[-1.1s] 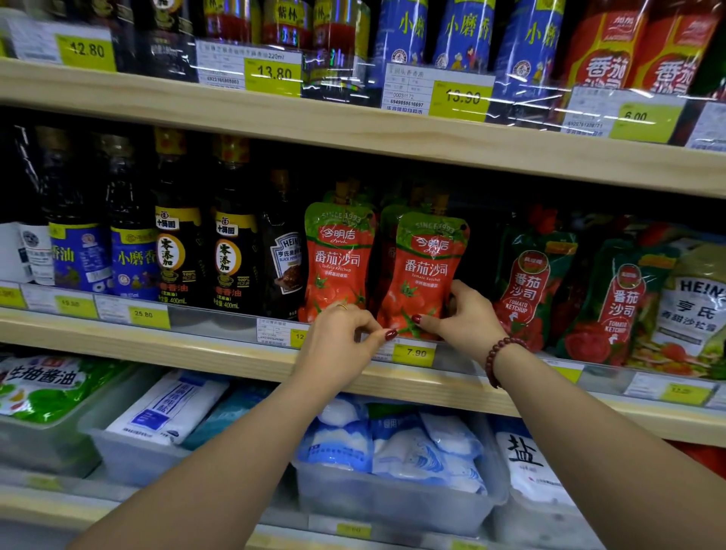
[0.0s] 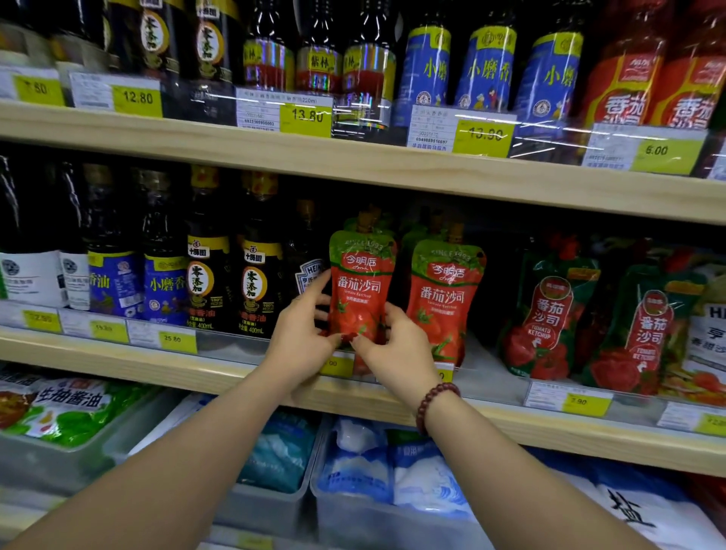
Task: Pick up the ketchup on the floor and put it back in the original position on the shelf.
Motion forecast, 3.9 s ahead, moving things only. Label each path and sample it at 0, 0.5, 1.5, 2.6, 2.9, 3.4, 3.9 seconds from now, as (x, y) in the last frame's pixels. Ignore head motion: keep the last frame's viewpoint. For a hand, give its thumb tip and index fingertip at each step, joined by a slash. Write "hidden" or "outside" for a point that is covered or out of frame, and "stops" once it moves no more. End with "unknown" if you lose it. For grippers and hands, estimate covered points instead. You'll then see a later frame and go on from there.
dark green ketchup pouch: (644, 329) (644, 329) (644, 329) (644, 329) (644, 329) (645, 324) (631, 322)
left hand: (348, 333)/(331, 265) (349, 334)/(330, 271) (437, 331)/(421, 273) (545, 347)/(522, 292) (543, 352)/(527, 292) (571, 344)/(558, 297) (646, 374)/(613, 308)
right hand: (349, 331)/(362, 306) (363, 335)/(378, 299) (445, 332)/(456, 291) (557, 352)/(579, 306) (562, 356)/(584, 308) (650, 351)/(664, 314) (646, 376)/(670, 329)

